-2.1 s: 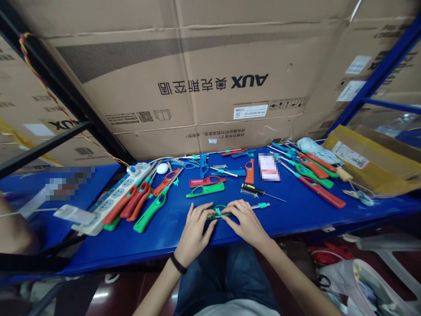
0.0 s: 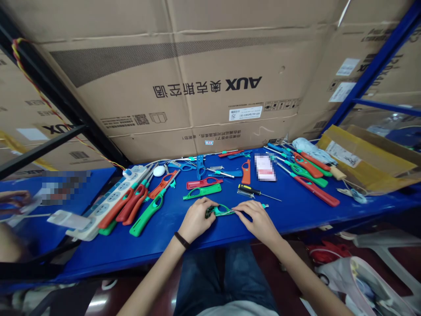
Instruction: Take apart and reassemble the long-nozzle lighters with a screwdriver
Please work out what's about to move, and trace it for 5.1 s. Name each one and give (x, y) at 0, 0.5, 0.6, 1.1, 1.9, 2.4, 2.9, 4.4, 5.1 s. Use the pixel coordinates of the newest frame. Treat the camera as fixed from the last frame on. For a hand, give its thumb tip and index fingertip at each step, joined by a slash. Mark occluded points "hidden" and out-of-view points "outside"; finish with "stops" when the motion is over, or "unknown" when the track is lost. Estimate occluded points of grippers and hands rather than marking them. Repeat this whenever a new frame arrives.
green lighter casing half: (203, 191) (203, 191) (203, 191) (206, 191) (206, 215) (216, 201) (215, 206) (208, 213) (209, 215)
left hand: (211, 213)/(221, 207) (210, 214)/(220, 207) (210, 214)/(220, 206) (200, 196)/(199, 193) (206, 201)/(205, 201) (216, 205)/(216, 188) (212, 215)/(211, 202) (199, 221)/(200, 210) (201, 224)/(203, 215)
right hand: (238, 211)/(233, 211) (238, 213)/(231, 215) (237, 213)/(231, 214) (250, 210)/(242, 207) (214, 219)/(208, 202) (216, 203)/(219, 201) (224, 203)/(225, 194) (230, 216)/(227, 214) (223, 215)/(217, 210)

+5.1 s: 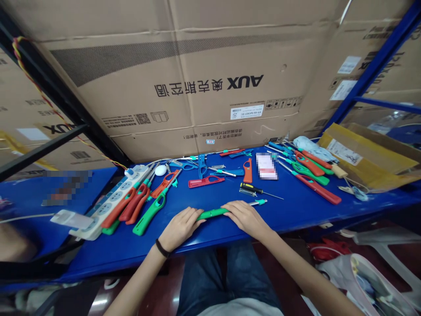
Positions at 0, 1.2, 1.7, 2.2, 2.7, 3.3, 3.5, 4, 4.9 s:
green long-nozzle lighter: (220, 212) (228, 208) (230, 210) (227, 208) (235, 212) (236, 207) (236, 209) (223, 218) (213, 207)
small teal nozzle collar: (261, 202) (246, 157) (246, 168) (236, 183) (237, 193) (241, 189) (241, 192) (237, 207) (222, 204)
left hand: (204, 222)/(205, 213) (226, 234)/(228, 237) (226, 238)/(228, 245) (224, 235)/(227, 241) (234, 239)/(238, 248) (232, 236)/(233, 247) (234, 237)/(236, 248) (198, 211)/(199, 240) (183, 199)/(185, 207)
right hand: (226, 213)/(220, 209) (258, 164)/(255, 164) (245, 169)/(237, 165) (237, 181)/(229, 180) (237, 194)/(225, 191) (244, 189)/(231, 188) (243, 187)/(231, 187) (259, 199)/(251, 190) (256, 192)/(250, 181)

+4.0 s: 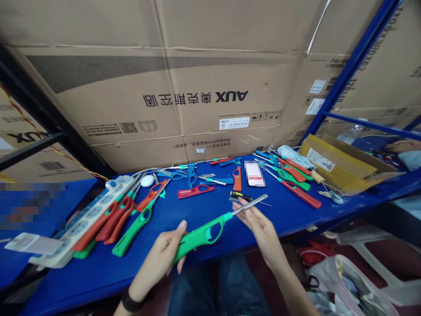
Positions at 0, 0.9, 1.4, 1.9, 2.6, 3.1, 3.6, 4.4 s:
green long-nozzle lighter: (214, 229) (204, 218) stops
black and yellow screwdriver: (244, 197) (244, 196) (249, 191) (254, 190) (254, 191) stops
red lighter casing half: (195, 191) (195, 191) (195, 191) (195, 191) (189, 198) (194, 197) stops
small teal nozzle collar: (228, 217) (213, 214) stops
left hand: (187, 224)/(189, 256) (172, 211)/(174, 220) (181, 202)/(181, 204) (213, 185)/(211, 188) (214, 184)/(214, 187) (178, 214)/(178, 217) (168, 220)/(168, 227) (170, 217)/(170, 223)
right hand: (248, 208)/(241, 198) (246, 200)/(240, 189) (249, 194)/(244, 184) (252, 194)/(248, 185) (251, 195)/(247, 185) stops

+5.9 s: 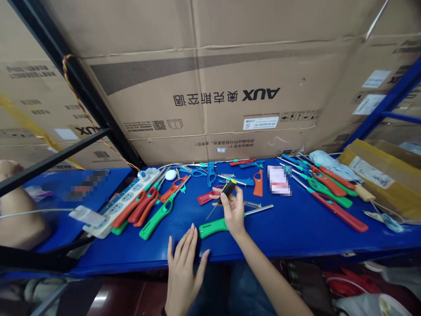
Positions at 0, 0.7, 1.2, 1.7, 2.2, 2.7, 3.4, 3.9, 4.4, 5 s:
green long-nozzle lighter: (226, 223) (225, 225) (225, 224) (224, 224) (226, 224) (234, 221) stops
black and yellow screwdriver: (224, 194) (223, 196) (219, 199) (213, 202) (215, 201) (209, 206) (198, 205) (197, 206) (203, 217) (196, 209)
left hand: (202, 250)/(200, 230) (205, 248)/(202, 226) (205, 244)/(199, 223) (203, 241)/(201, 225) stops
right hand: (221, 195)/(227, 186) (220, 198)/(225, 188) (216, 201)/(220, 190) (209, 208)/(213, 195) (210, 207)/(214, 194) (202, 212)/(208, 204) (196, 206)/(195, 197) (199, 202)/(191, 203) (185, 216)/(187, 220) (196, 204)/(190, 203)

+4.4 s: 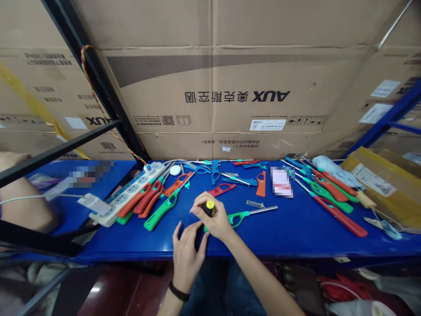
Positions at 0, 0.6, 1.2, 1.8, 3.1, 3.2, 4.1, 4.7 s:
black and yellow screwdriver: (210, 211) (203, 203) (204, 205) (207, 204) (204, 210) (202, 210) (210, 209) (209, 211)
right hand: (193, 208)/(194, 212) (205, 197)/(197, 196) (206, 194)/(202, 195) (207, 197)/(203, 198) (205, 199)/(198, 201) (206, 199)/(196, 204) (200, 200)/(195, 206) (217, 196)/(201, 206)

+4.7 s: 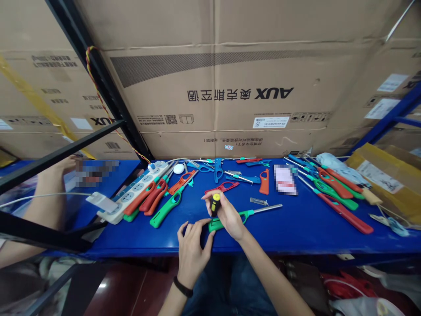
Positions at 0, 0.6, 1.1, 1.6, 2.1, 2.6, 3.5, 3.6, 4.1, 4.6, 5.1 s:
green long-nozzle lighter: (242, 216) (242, 215) (244, 215) (249, 223) (267, 232) (245, 216) (218, 204) (223, 201) (238, 201) (250, 197) (228, 217)
black and yellow screwdriver: (214, 207) (213, 208) (213, 210) (214, 213) (230, 195) (274, 195) (283, 200) stops
small teal nozzle collar: (251, 212) (250, 212) (251, 213) (256, 222) (280, 233) (256, 211) (224, 193) (227, 188) (241, 188) (249, 190) (223, 205)
left hand: (211, 231)/(211, 222) (211, 231)/(211, 223) (211, 231)/(211, 224) (211, 233)/(213, 222) (227, 230)/(218, 213) (228, 228)/(230, 210) (211, 224)/(214, 224) (218, 222)/(226, 226) (226, 223)/(240, 236) (208, 222)/(227, 246) (226, 219)/(230, 220)
right hand: (222, 193)/(206, 203) (213, 203)/(212, 200) (213, 206)/(207, 203) (201, 213)/(217, 209) (223, 192)/(233, 193) (283, 176)/(282, 183) (272, 203)/(277, 195) (245, 211)/(248, 198) (238, 219)/(234, 206) (242, 212)/(243, 215) (229, 226)/(221, 221)

